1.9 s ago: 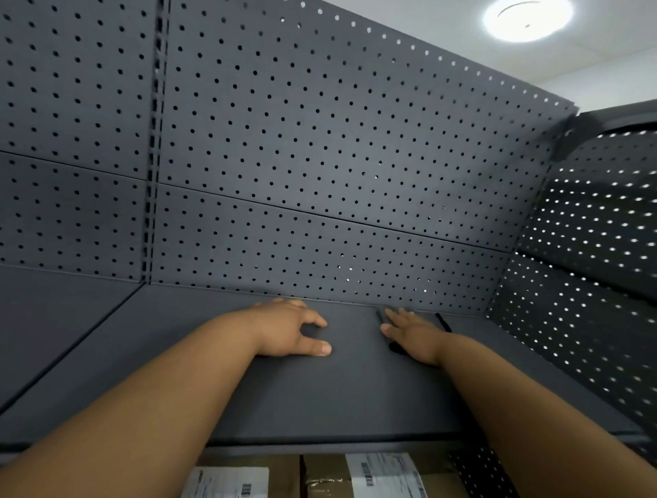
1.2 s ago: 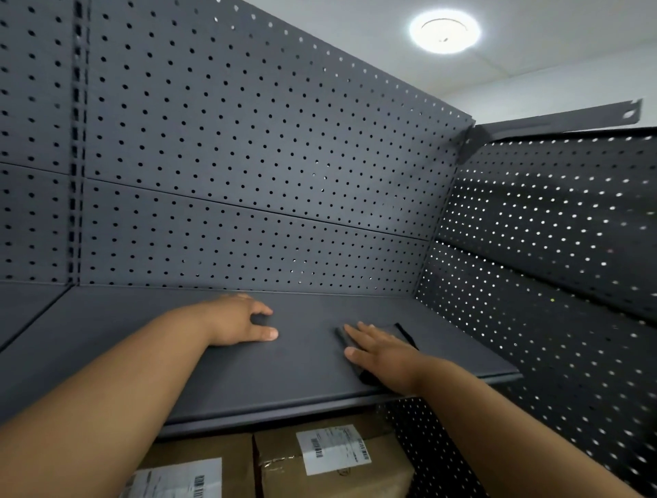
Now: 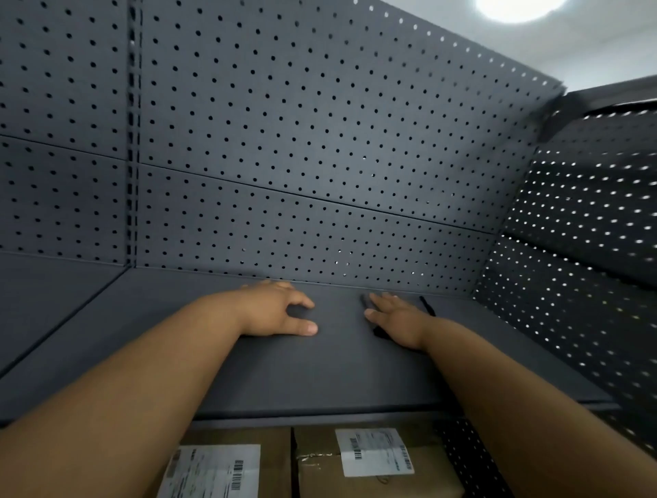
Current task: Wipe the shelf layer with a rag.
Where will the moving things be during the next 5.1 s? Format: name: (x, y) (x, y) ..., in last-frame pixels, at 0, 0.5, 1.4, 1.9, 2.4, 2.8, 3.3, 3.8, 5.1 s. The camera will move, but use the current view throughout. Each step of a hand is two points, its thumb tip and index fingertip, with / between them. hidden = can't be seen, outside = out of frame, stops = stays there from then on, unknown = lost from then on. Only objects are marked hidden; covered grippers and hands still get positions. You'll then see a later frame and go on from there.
gray rag with black trim: (398, 316) (423, 360) (389, 302) (396, 314) (418, 356) (405, 335) (386, 301) (392, 318) (382, 301)
left hand: (318, 327)/(315, 303) (319, 328)/(315, 301) (320, 328)/(317, 301) (317, 328)/(316, 302) (316, 330)/(314, 304) (289, 330)/(293, 303) (286, 328)/(293, 301) (281, 329)/(292, 304) (280, 327)/(289, 302)
right hand: (365, 309)/(371, 292) (384, 354)/(385, 322) (356, 297)/(365, 283) (362, 307)/(368, 291) (380, 348)/(383, 319) (369, 327)/(374, 305) (353, 295)/(362, 281) (358, 312)/(366, 293) (349, 297)/(358, 282)

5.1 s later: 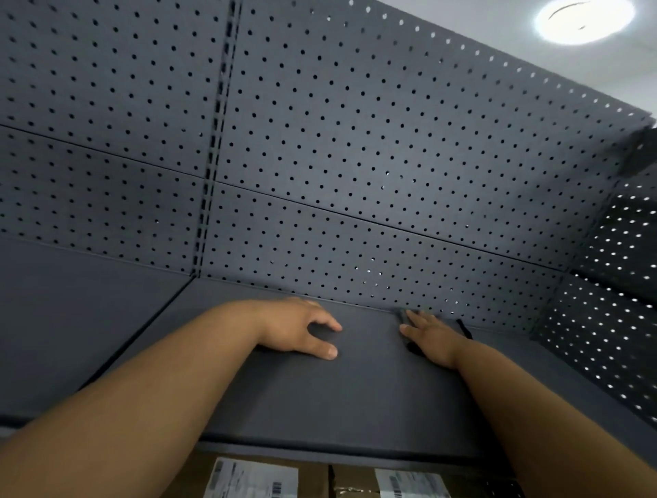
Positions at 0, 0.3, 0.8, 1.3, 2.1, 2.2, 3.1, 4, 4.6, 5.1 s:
gray rag with black trim: (434, 333) (433, 333) (463, 392) (469, 402) (428, 331) (427, 333) (462, 407) (435, 335) (441, 370) (448, 393)
left hand: (336, 353)/(343, 326) (333, 353)/(343, 328) (334, 355)/(342, 328) (335, 352)/(341, 326) (335, 352)/(342, 324) (334, 353)/(342, 325) (311, 352)/(320, 326) stops
right hand: (399, 325)/(408, 309) (400, 325)/(407, 310) (424, 379)/(425, 348) (427, 389)/(428, 354) (392, 322)/(401, 308) (391, 322)/(401, 308) (420, 392)/(424, 357) (398, 323)/(411, 311) (403, 357)/(410, 334) (405, 381)/(410, 347)

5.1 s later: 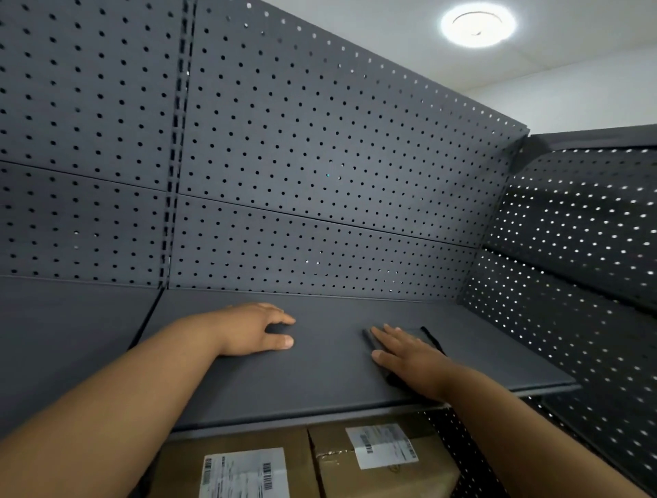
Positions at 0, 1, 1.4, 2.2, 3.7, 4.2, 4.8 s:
gray rag with black trim: (404, 355) (375, 315) (389, 344) (381, 336) (390, 362) (364, 323) (358, 314)
right hand: (372, 351)/(371, 325) (344, 311)/(351, 296) (356, 339)/(360, 317) (347, 330)/(353, 309) (357, 358)/(358, 329) (334, 319)/(339, 302) (328, 310)/(335, 294)

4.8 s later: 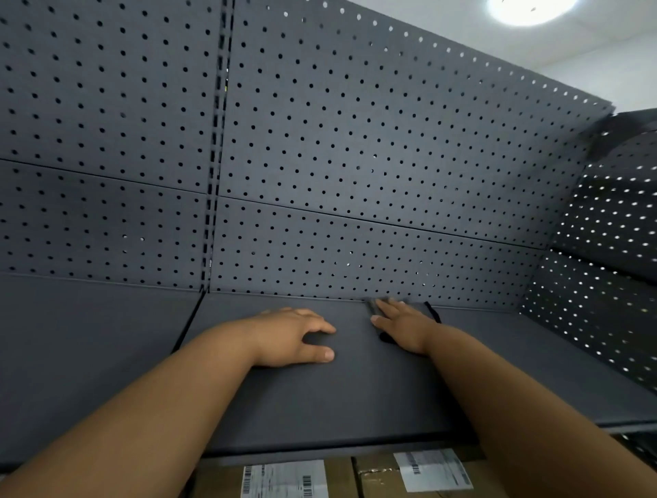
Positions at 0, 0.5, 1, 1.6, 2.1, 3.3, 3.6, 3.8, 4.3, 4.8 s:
gray rag with black trim: (403, 321) (425, 363) (432, 378) (392, 318) (397, 326) (388, 331) (381, 314) (379, 315) (396, 357) (404, 381)
left hand: (334, 353)/(337, 325) (332, 354)/(336, 326) (332, 354)/(335, 325) (333, 353)/(334, 325) (334, 354)/(337, 325) (283, 348)/(290, 319) stops
right hand: (371, 316)/(377, 298) (388, 359)/(388, 329) (395, 377)/(393, 340) (359, 313)/(366, 295) (362, 322)/(368, 303) (353, 325)/(360, 305) (345, 309)/(355, 293) (346, 310)/(355, 293) (356, 350)/(364, 322) (362, 376)/(368, 338)

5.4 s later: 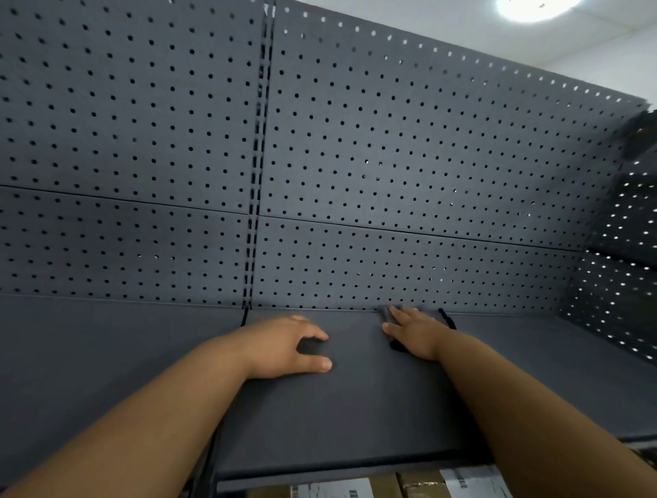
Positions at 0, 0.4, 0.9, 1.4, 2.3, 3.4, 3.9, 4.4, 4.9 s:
gray rag with black trim: (417, 328) (416, 328) (438, 376) (437, 381) (397, 336) (396, 342) (390, 328) (410, 368) (427, 396)
left hand: (330, 365)/(330, 334) (324, 365)/(326, 336) (320, 364)/(325, 336) (320, 361)/(325, 334) (318, 362)/(324, 336) stops
right hand: (382, 323)/(391, 305) (382, 323)/(390, 305) (401, 377)/(398, 340) (398, 381)/(394, 343) (364, 334)/(370, 311) (361, 339)/(367, 316) (355, 323)/(365, 304) (372, 368)/(374, 335) (385, 396)/(382, 354)

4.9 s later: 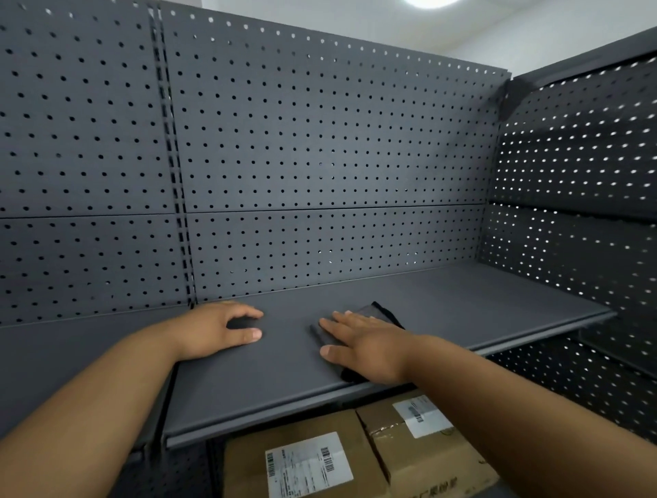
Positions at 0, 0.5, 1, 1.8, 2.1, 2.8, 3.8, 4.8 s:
gray rag with black trim: (359, 340) (334, 306) (329, 295) (347, 336) (337, 325) (317, 298) (330, 338) (313, 306)
left hand: (261, 333)/(266, 312) (261, 334)/(267, 312) (260, 335)/(266, 311) (249, 339)/(258, 316) (234, 343)/(246, 316) (228, 344)/(242, 317) (226, 344)/(239, 320) (224, 345)/(238, 320)
right hand: (322, 347)/(321, 315) (299, 308)/(307, 288) (294, 296)/(305, 279) (310, 342)/(311, 312) (298, 329)/(303, 303) (281, 299)/(293, 282) (292, 343)/(295, 312) (276, 308)/(286, 289)

